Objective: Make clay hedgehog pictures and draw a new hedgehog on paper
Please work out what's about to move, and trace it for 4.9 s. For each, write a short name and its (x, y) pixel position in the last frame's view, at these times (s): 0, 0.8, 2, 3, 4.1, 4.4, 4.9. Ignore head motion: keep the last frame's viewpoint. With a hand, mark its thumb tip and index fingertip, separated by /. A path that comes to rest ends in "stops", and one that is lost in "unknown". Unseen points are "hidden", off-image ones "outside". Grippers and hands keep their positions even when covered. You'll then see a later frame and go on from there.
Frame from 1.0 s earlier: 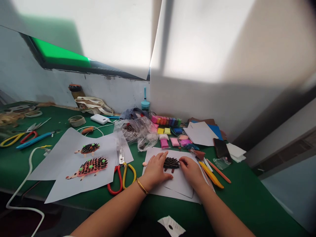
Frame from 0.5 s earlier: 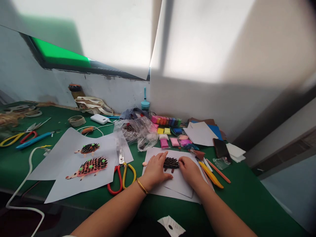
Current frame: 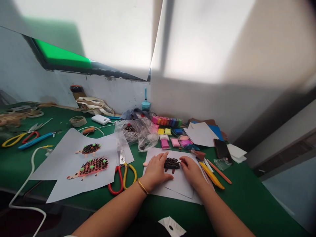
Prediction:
left hand: (173, 179)/(169, 153) (173, 179)/(169, 153) (173, 179)/(170, 154) (134, 135)/(135, 135) (176, 164)/(176, 168) (172, 170)/(170, 154) (171, 179)/(168, 155)
right hand: (182, 162)/(178, 160) (181, 162)/(176, 161) (181, 162)/(178, 163) (183, 158)/(181, 159) (179, 166)/(175, 162) (183, 160)/(181, 159) (184, 163)/(183, 165)

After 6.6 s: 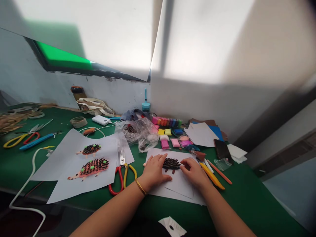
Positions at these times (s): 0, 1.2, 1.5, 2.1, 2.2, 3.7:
right hand: (182, 165)/(181, 164) (181, 163)/(180, 165) (182, 163)/(180, 165) (188, 160)/(184, 157) stops

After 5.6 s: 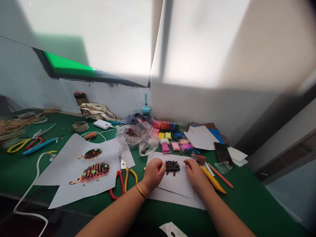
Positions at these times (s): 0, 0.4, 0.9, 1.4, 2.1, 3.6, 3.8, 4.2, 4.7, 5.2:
left hand: (164, 163)/(161, 170) (164, 163)/(161, 170) (161, 163)/(164, 159) (162, 166)/(164, 158) (172, 182)/(167, 155) (172, 183)/(167, 156) (172, 183)/(167, 156) (172, 183)/(167, 156) (170, 169)/(165, 155) (137, 135)/(135, 135)
right hand: (188, 165)/(183, 162) (188, 165)/(183, 162) (186, 167)/(181, 166) (182, 168)/(179, 169) (182, 167)/(180, 168) (181, 168)/(176, 166) (181, 168)/(175, 166) (182, 171)/(176, 170) (187, 164)/(182, 160) (187, 163)/(182, 160)

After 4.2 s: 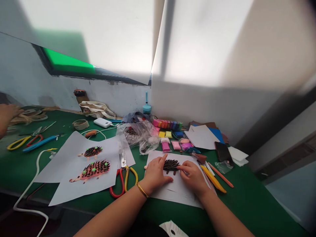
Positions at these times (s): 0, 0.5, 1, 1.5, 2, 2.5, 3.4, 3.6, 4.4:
left hand: (172, 181)/(167, 154) (170, 168)/(166, 154) (137, 134)/(136, 134) (141, 130)/(140, 129) unknown
right hand: (182, 169)/(176, 168) (187, 163)/(183, 159) (187, 162)/(182, 159) (187, 162)/(182, 159) (187, 162)/(182, 159) (188, 163)/(183, 159) (183, 168)/(179, 167) (177, 177)/(175, 178) (186, 163)/(183, 164)

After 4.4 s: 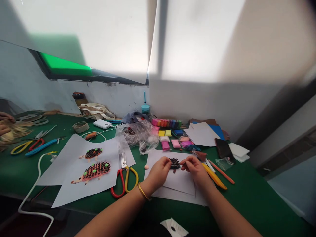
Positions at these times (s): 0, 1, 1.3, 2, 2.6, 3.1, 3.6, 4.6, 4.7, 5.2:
left hand: (171, 162)/(171, 166) (158, 155)/(160, 156) (158, 155)/(160, 156) (158, 155)/(159, 155) (158, 155)/(160, 155) (158, 155)/(160, 156) (158, 155)/(160, 156) (158, 154)/(160, 157) (155, 151)/(157, 154) (139, 125)/(138, 126)
right hand: (185, 161)/(183, 162) (185, 163)/(182, 159) (184, 164)/(181, 158) (184, 164)/(180, 157) (184, 164)/(179, 155) (183, 164)/(179, 154) (183, 163)/(180, 162) (183, 161)/(181, 159) (185, 160)/(182, 158) (185, 159)/(183, 156)

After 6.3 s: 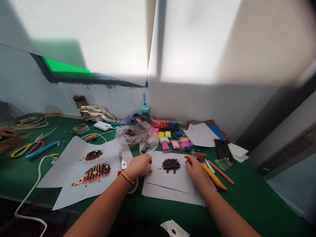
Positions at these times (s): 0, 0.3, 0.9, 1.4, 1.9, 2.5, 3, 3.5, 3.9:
white paper sheet with dark hedgehog picture: (170, 171) (170, 171) (170, 171) (170, 171) (171, 171) (174, 170) (173, 169) (173, 170) (162, 173)
left hand: (150, 171)/(150, 165) (148, 166)/(149, 165) (152, 157)/(153, 158) (155, 158)/(154, 157) (156, 152)/(156, 154) (154, 152)/(155, 145) (153, 152)/(154, 150) (155, 152)/(155, 154) (147, 152)/(146, 156)
right hand: (188, 162)/(184, 157) (190, 161)/(185, 157) (186, 165)/(185, 165) (187, 165)/(186, 161) (189, 161)/(186, 160) (192, 158)/(189, 158) (193, 158)/(191, 157) (192, 157)/(190, 157) (183, 163)/(180, 159)

